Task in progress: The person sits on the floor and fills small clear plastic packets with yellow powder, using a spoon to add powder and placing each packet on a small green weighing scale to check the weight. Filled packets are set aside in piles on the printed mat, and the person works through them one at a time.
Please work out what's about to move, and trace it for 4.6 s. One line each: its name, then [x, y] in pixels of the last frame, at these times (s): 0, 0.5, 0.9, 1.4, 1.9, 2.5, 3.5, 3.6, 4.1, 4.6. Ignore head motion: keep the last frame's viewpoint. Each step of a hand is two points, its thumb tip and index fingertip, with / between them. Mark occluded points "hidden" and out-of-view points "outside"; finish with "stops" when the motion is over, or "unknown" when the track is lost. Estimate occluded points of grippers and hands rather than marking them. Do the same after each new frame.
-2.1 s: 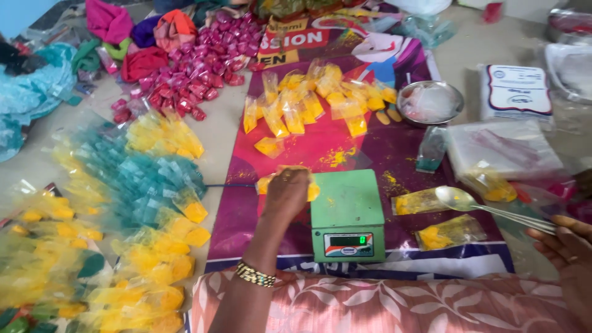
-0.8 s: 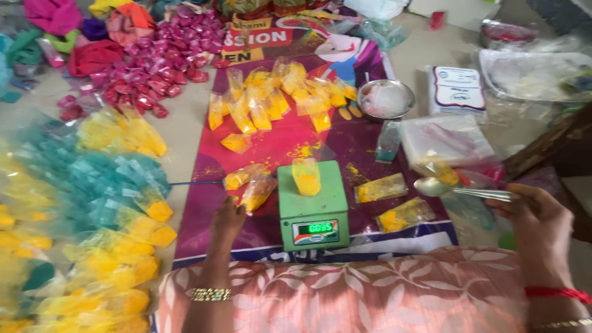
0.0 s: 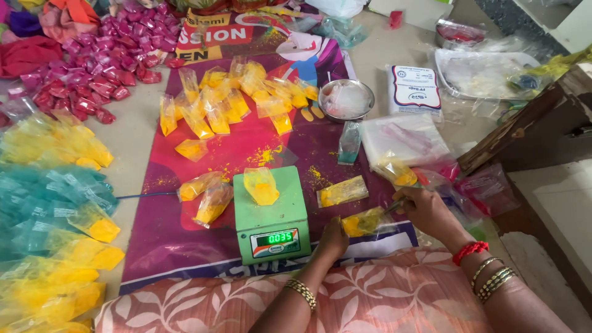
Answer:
steel spoons: [388, 210] [382, 207] [381, 206] [381, 205] [376, 204] [398, 198] [277, 173] [272, 174] [286, 169] [414, 174]
part-empty clear packet of yellow powder: [366, 222] [362, 218] [359, 217] [361, 217] [360, 217] [360, 214] [354, 220] stops
left hand: [347, 233]/[342, 220] [343, 231]/[341, 219] [343, 231]/[340, 225] [347, 235]/[341, 226] [347, 236]/[342, 226] [345, 231]/[340, 218] [256, 217]/[238, 196] [255, 216]/[238, 196] [245, 212]/[233, 195] [235, 214]/[232, 203]
right hand: [406, 202]/[397, 196] [399, 199]/[392, 197] [401, 198]/[393, 197] [401, 197]/[391, 195] [399, 199]/[386, 194] [438, 192]/[428, 189] [313, 162]/[306, 157] [306, 164]/[297, 157] [331, 177]/[316, 166] [464, 181]/[460, 174]

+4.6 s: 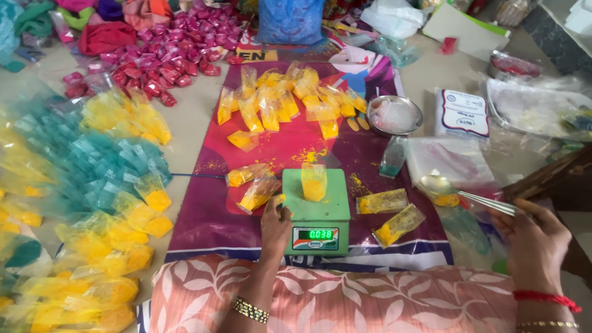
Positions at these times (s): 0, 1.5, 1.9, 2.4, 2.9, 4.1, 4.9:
steel spoons: [465, 195] [443, 202] [423, 209] [419, 215] [433, 206] [355, 188] [425, 202]
part-empty clear packet of yellow powder: [399, 226] [399, 225] [397, 226] [396, 225] [394, 218] [383, 229] [383, 229]
left hand: [286, 207]/[283, 197] [380, 241]/[374, 217] [378, 240]/[375, 217] [380, 240]/[378, 216] [380, 240]/[374, 213] [302, 211]/[291, 195] [371, 246]/[365, 232]
right hand: [519, 209]/[514, 202] [475, 193]/[465, 185] [440, 206]/[432, 200] [438, 211]/[428, 206] [484, 203]/[470, 199] [370, 196]/[354, 182] [453, 192]/[446, 186]

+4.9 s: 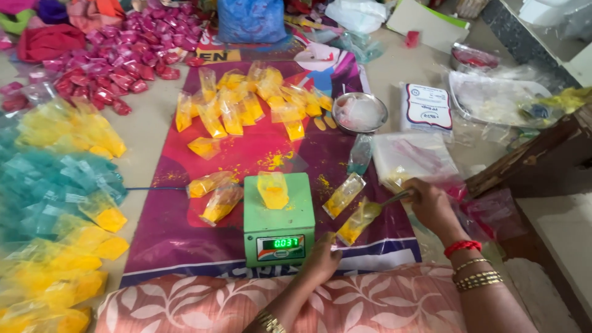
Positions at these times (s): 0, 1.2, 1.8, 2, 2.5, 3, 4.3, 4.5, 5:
steel spoons: [388, 202] [405, 227] [389, 232] [370, 235] [328, 243] [325, 246] [326, 251] [331, 248] [335, 256]
part-empty clear packet of yellow powder: [357, 222] [361, 236] [363, 228] [344, 227] [318, 228] [321, 231] [317, 248] [318, 247] [319, 252]
left hand: [339, 250]/[333, 236] [340, 251]/[335, 237] [332, 246]/[332, 230] [302, 242]/[302, 234] [263, 236]/[263, 232] [265, 238]/[266, 235] [269, 241]/[275, 234] [271, 242]/[276, 234] [272, 241]/[280, 238]
right hand: [416, 191]/[409, 184] [442, 223]/[430, 210] [432, 238]/[420, 222] [412, 240]/[402, 229] [375, 253]/[368, 241] [373, 255]/[367, 244] [366, 254]/[359, 246] [371, 250]/[365, 244] [367, 254]/[361, 248]

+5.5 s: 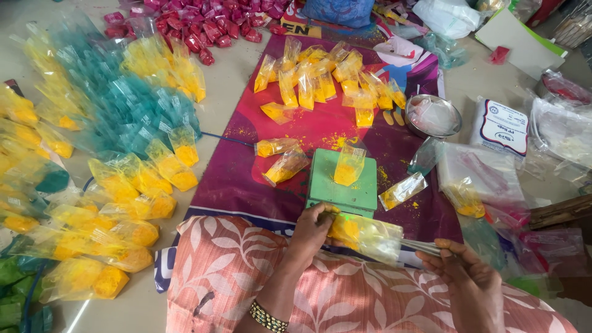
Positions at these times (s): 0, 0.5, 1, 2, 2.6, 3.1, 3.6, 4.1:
steel spoons: [405, 243] [406, 166] [393, 160] [421, 164] [419, 208] [405, 229] [386, 229] [395, 214]
part-empty clear packet of yellow powder: [366, 236] [315, 181] [305, 177] [306, 178] [344, 204] [363, 223] [359, 226] [343, 207]
left hand: [331, 214]/[339, 211] [284, 192]/[287, 189] [278, 190]/[281, 185] [292, 191]/[294, 184] [317, 204]/[322, 199] [334, 211]/[340, 207] [330, 210]/[336, 206] [311, 206]/[316, 201]
right hand: [447, 252]/[438, 245] [460, 187]/[452, 178] [436, 166]/[429, 158] [472, 189]/[465, 178] [487, 228]/[476, 210] [433, 239]/[427, 224] [432, 239]/[424, 228] [448, 228]/[439, 218]

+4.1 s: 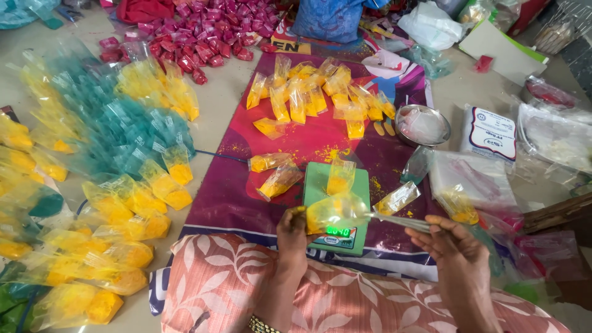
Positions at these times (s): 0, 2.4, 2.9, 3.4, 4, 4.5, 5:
steel spoons: [384, 218] hidden hidden [475, 193] [463, 200] stops
clear packet filled with yellow powder: [340, 178] [250, 187] outside hidden hidden hidden hidden
part-empty clear packet of yellow powder: [337, 214] [433, 219] stops
clear packet filled with yellow powder: [279, 181] [279, 181] [279, 181] [279, 181] [284, 191] [276, 176] [276, 199]
left hand: [303, 214]/[308, 209] [234, 183]/[234, 180] outside [255, 197]/[254, 193] [302, 175]/[302, 164] [281, 167]/[279, 165] [279, 196]/[277, 187]

